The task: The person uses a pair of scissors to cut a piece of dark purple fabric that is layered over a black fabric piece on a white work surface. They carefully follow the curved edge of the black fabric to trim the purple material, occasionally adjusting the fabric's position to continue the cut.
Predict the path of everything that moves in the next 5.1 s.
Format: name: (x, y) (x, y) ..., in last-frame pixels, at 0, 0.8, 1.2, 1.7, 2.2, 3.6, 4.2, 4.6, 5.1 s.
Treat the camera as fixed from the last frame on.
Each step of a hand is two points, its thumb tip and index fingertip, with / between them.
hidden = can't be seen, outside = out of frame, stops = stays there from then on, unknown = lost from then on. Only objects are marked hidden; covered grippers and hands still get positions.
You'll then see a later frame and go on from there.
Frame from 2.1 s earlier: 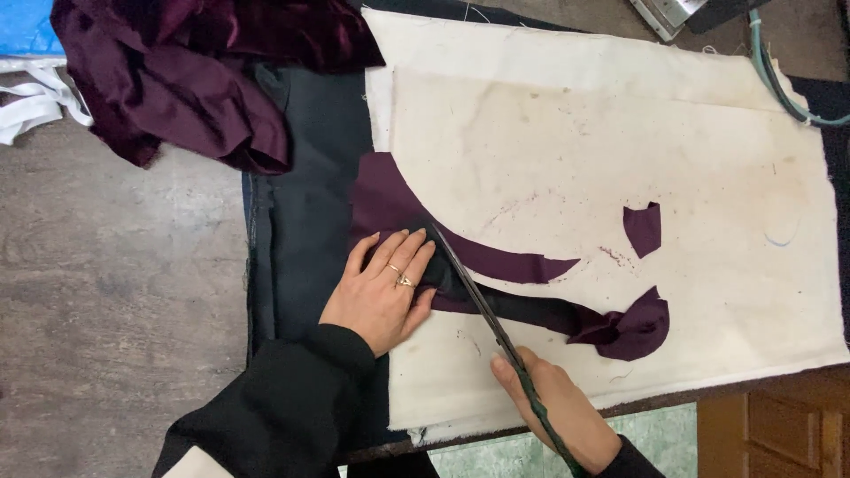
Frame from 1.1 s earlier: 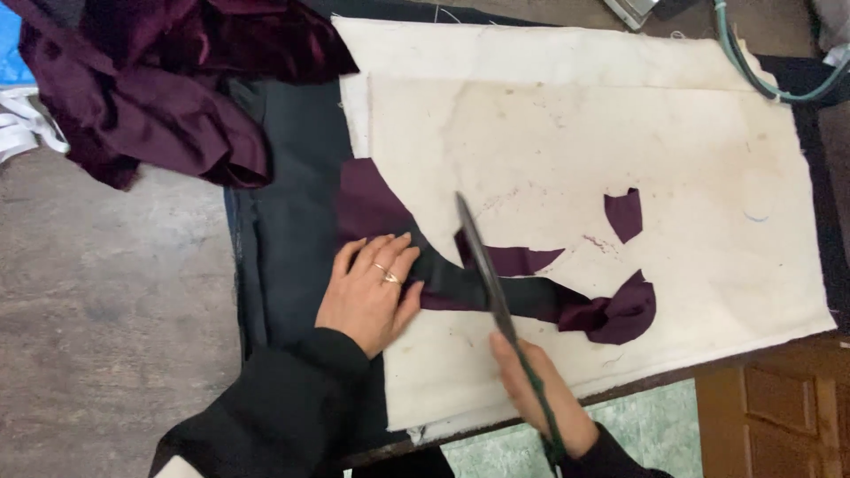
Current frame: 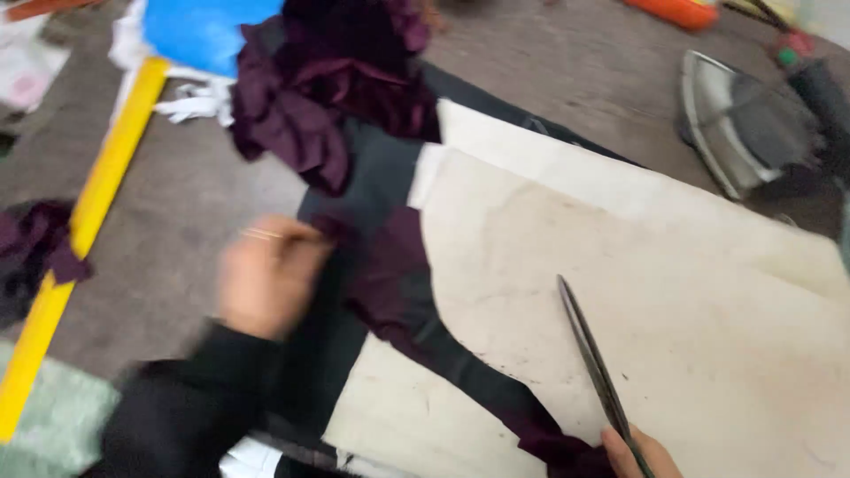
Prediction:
large scissors with green-wrapped handles: (607, 392) (534, 302) (530, 294) (535, 292) (533, 289) (379, 195) (766, 242) (667, 391) outside
purple fabric piece with curved black facing: (445, 352) (445, 352) (445, 352) (445, 352) (445, 352) (445, 352) (504, 234) (489, 300) (473, 311)
left hand: (308, 253)/(309, 242) (378, 314)/(377, 291) (378, 315)/(379, 291) (378, 315)/(378, 291) (378, 314)/(378, 290) (544, 435)/(544, 424) (357, 279)/(399, 289) (384, 310)/(382, 299) (369, 332)/(376, 301)
right hand: (599, 427)/(612, 444) (542, 316)/(568, 332) (533, 310)/(558, 320) (538, 311)/(566, 313) (532, 308)/(566, 313) (403, 219)/(411, 203) (699, 282)/(724, 287) (627, 403)/(642, 411) outside

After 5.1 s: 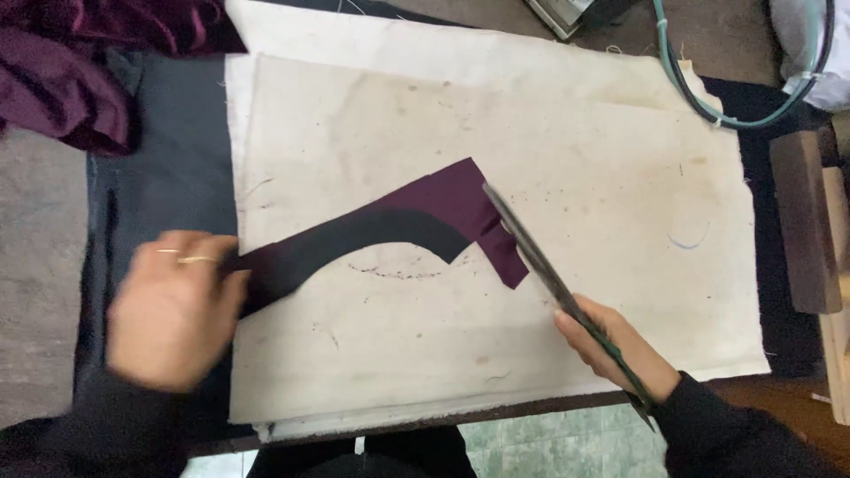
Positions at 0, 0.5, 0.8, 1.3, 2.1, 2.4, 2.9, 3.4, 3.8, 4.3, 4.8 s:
large scissors with green-wrapped handles: (563, 299) (561, 309) (550, 300) (554, 297) (536, 272) (545, 265) (529, 243) (524, 220) (520, 207) (499, 195) (481, 185)
purple fabric piece with curved black facing: (372, 228) (351, 236) stops
left hand: (246, 279)/(239, 244) (425, 273)/(432, 247) (427, 275)/(436, 248) (424, 278)/(439, 246) (428, 278)/(438, 248) (428, 279)/(437, 248) (428, 281)/(435, 247) (430, 284)/(435, 249) (417, 277)/(415, 242) (392, 267)/(377, 236) (392, 270)/(375, 238)
right hand: (554, 312)/(573, 333) (565, 324)/(570, 346) (553, 313)/(560, 334) (556, 309)/(570, 331) (540, 286)/(562, 302) (548, 276)/(547, 297) (529, 255)/(555, 267) (526, 233)/(544, 243) (526, 221)/(528, 238) (497, 210)/(527, 208) (485, 202)/(515, 195)

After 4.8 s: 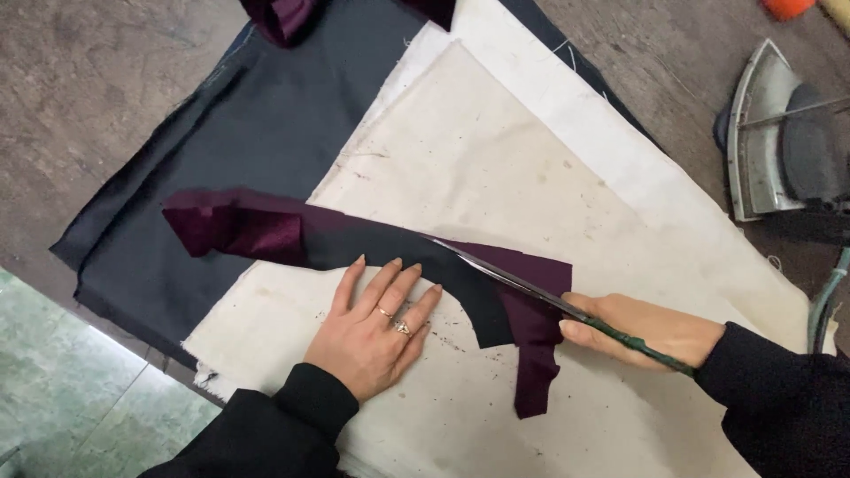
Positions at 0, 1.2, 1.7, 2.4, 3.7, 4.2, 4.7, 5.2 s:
large scissors with green-wrapped handles: (568, 309) (557, 289) (548, 277) (534, 268) (516, 258) (513, 249) (510, 243) (489, 225)
left hand: (430, 327)/(439, 287) (426, 336)/(433, 292) (425, 335)/(432, 293) (323, 278)/(338, 252) (208, 260)/(212, 255) (313, 332)/(310, 292) (299, 327)/(286, 290) (295, 330)/(285, 289)
right hand: (562, 329)/(593, 342) (548, 307)/(581, 315) (539, 298)/(537, 306) (529, 290)/(556, 300) (512, 283)/(525, 297) (505, 273)/(535, 279) (507, 263)/(544, 263) (487, 249)/(523, 250)

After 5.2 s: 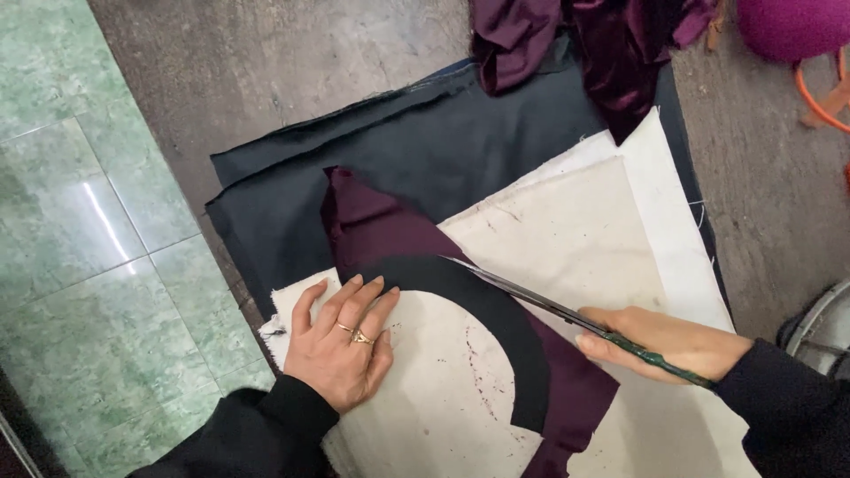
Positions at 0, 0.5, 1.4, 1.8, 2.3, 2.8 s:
large scissors with green-wrapped handles: (584, 323) (581, 307) (567, 283) (563, 280) (571, 268) (552, 251)
right hand: (577, 344)/(603, 358) (578, 330)/(607, 341) (567, 307)/(598, 314) (562, 305)/(592, 313) (572, 295)/(594, 306) (543, 275)/(572, 278)

